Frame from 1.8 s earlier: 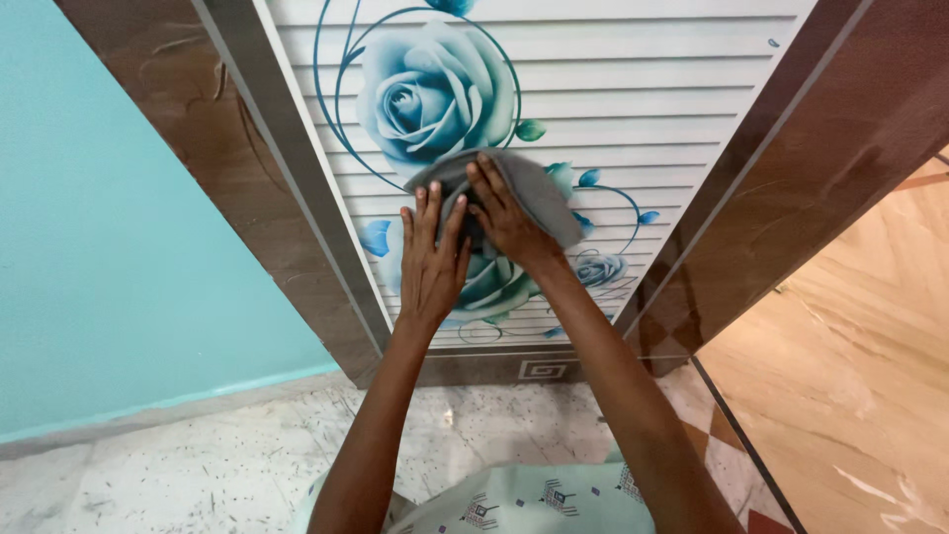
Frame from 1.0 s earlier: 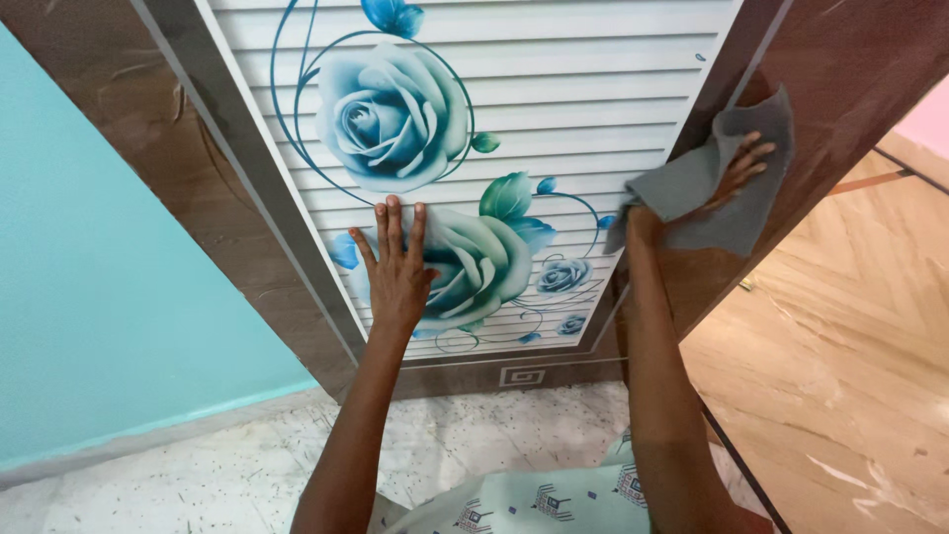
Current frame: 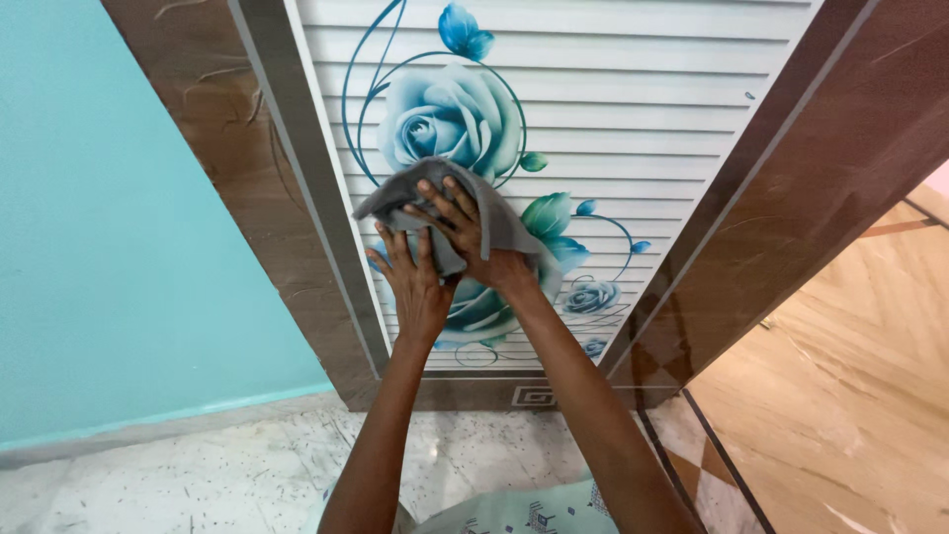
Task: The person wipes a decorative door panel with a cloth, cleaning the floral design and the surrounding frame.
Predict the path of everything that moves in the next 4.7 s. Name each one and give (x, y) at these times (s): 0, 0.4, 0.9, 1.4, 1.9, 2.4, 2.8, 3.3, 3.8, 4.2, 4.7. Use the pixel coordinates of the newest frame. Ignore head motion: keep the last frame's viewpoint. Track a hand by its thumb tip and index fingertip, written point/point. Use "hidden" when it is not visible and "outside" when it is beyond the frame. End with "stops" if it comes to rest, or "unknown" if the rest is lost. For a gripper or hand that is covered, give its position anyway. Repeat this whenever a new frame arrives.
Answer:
grey cleaning cloth: (445, 215) (601, 179) (771, 232) (651, 191) (500, 209) (563, 168) (522, 140) (370, 136) (325, 146) (440, 132) (544, 150)
left hand: (459, 270)/(423, 224) (468, 279)/(435, 217) (468, 276)/(436, 215) (495, 266)/(455, 219) (547, 210)/(508, 150) (597, 158)/(592, 99) (572, 143)/(569, 70) (405, 124)/(346, 58) (336, 109)/(258, 73) (482, 99)/(436, 44) (596, 159)/(614, 90)
right hand: (435, 247)/(409, 210) (567, 194)/(575, 158) (715, 191)/(782, 172) (589, 177)/(641, 147) (476, 226)/(489, 181) (587, 207)/(632, 184) (587, 212)/(634, 184) (581, 217)/(611, 182) (582, 217)/(613, 183) (583, 217)/(612, 183) (583, 220)/(601, 205)

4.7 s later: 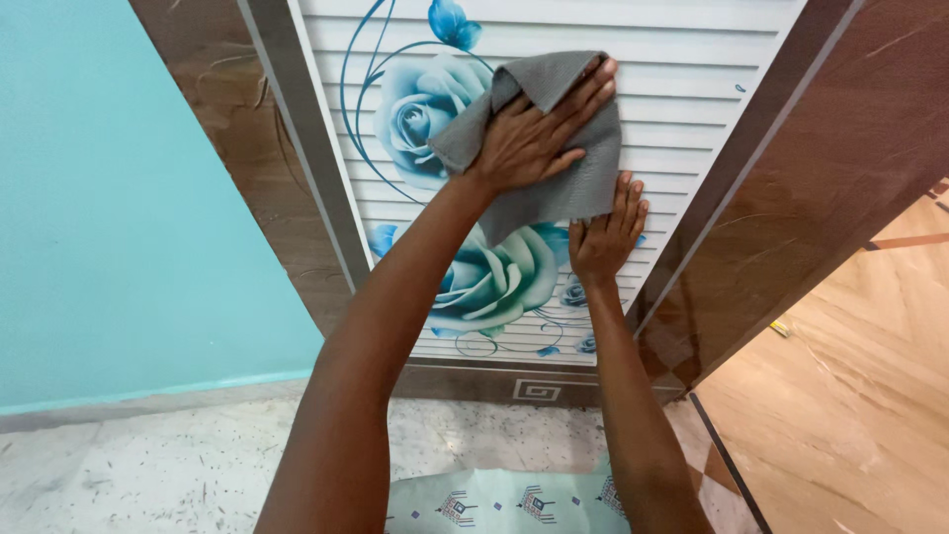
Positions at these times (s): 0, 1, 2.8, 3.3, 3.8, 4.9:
grey cleaning cloth: (537, 141) (286, 133) hidden (268, 84) (325, 142) (528, 71)
left hand: (589, 152)/(604, 83) (301, 94)/(219, 70) unknown
right hand: (580, 214)/(599, 200) (577, 216)/(607, 183) (579, 217)/(609, 185) (579, 217)/(609, 185) (581, 217)/(611, 184) (460, 69)/outside

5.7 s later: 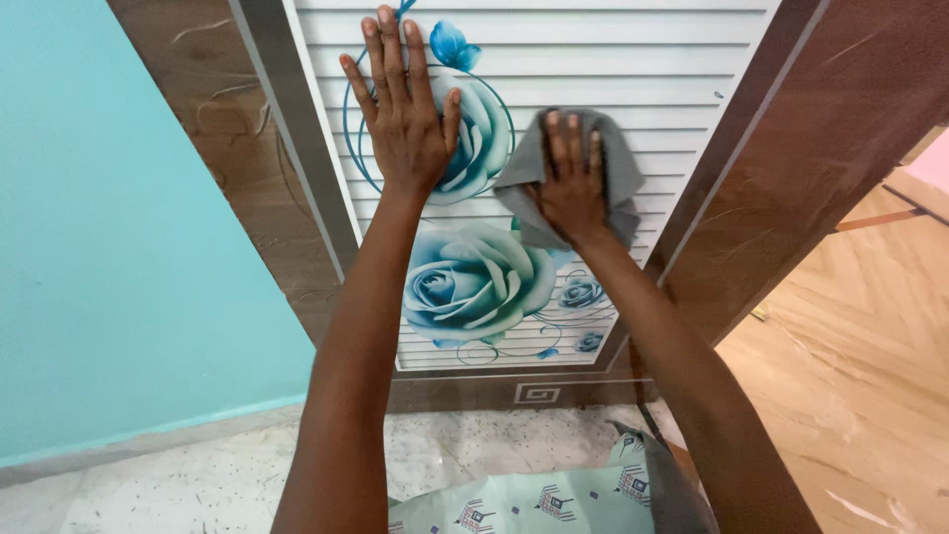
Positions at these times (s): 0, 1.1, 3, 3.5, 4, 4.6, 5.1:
grey cleaning cloth: (571, 178) (764, 50) (490, 50) (621, 45) (745, 39) (563, 65) (509, 148)
left hand: (454, 85)/(407, 31) (444, 84)/(406, 30) (465, 133)/(416, 64) (465, 121)/(433, 55) (453, 95)/(432, 43) (462, 118)/(422, 45) (461, 118)/(438, 47)
right hand: (521, 178)/(547, 129) (736, 9)/outside (412, 16)/(430, 6) unknown

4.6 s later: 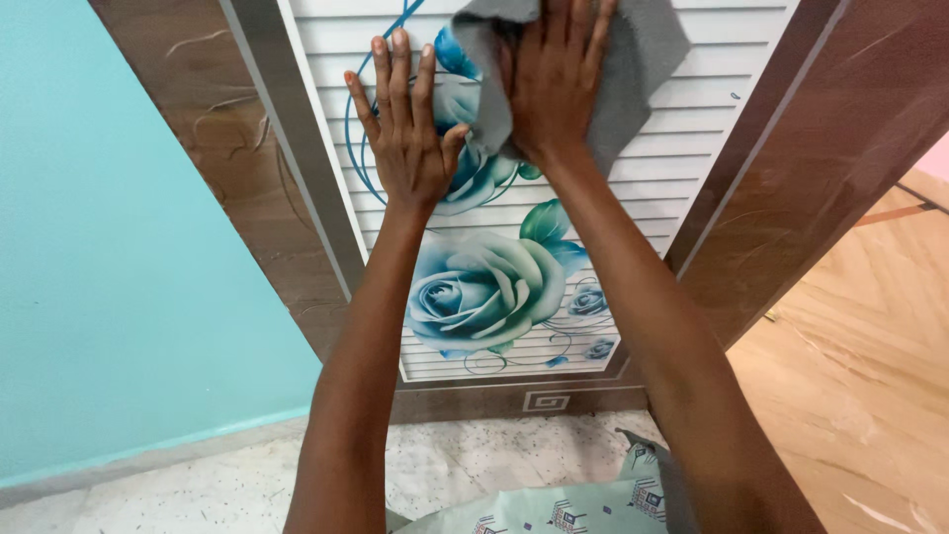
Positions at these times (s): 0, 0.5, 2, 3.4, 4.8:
grey cleaning cloth: (571, 71) (515, 155) (528, 214) (763, 227) (508, 96)
left hand: (469, 127)/(427, 53) (467, 127)/(443, 55) (449, 96)/(439, 50) (444, 99)/(437, 50) (547, 134)/(508, 66)
right hand: (506, 42)/outside (479, 159)/(448, 115) (475, 205)/(496, 172) (722, 207)/(726, 213) (470, 105)/(474, 45)

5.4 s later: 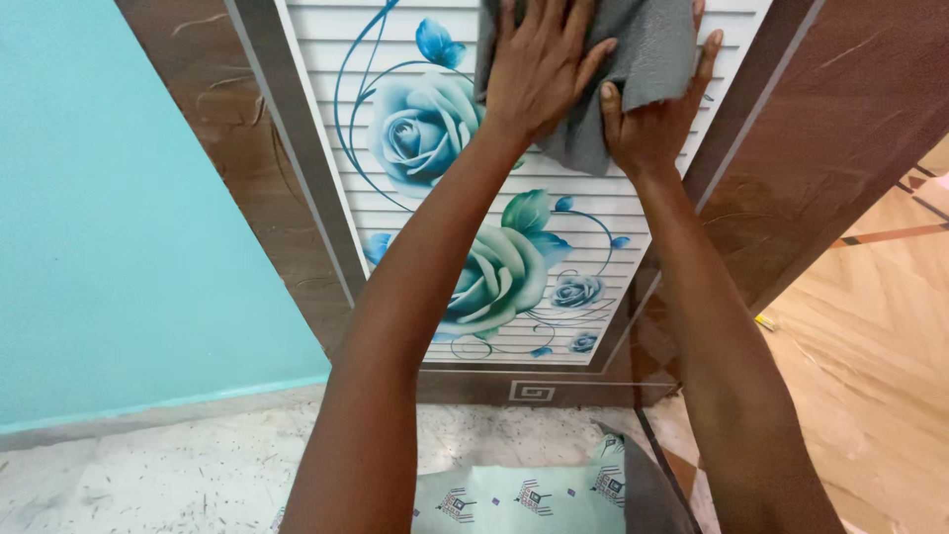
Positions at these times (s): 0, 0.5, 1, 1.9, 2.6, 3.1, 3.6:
grey cleaning cloth: (593, 62) (463, 64) (339, 66) (292, 149) (452, 86) (399, 83) (351, 80)

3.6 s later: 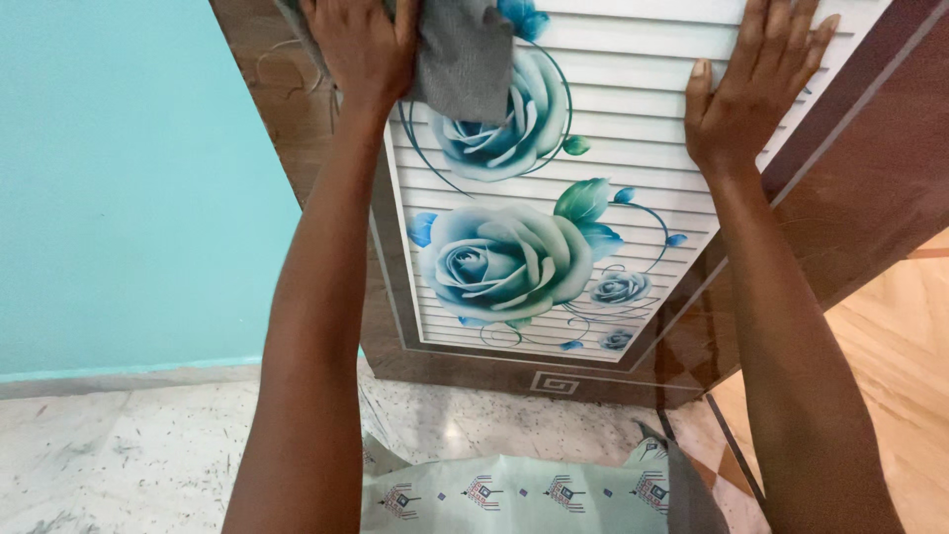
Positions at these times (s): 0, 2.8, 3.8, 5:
grey cleaning cloth: (415, 44) (663, 31) outside hidden
left hand: outside (525, 36)/outside (519, 35)/outside (510, 33)/outside
right hand: (707, 62)/outside outside outside unknown

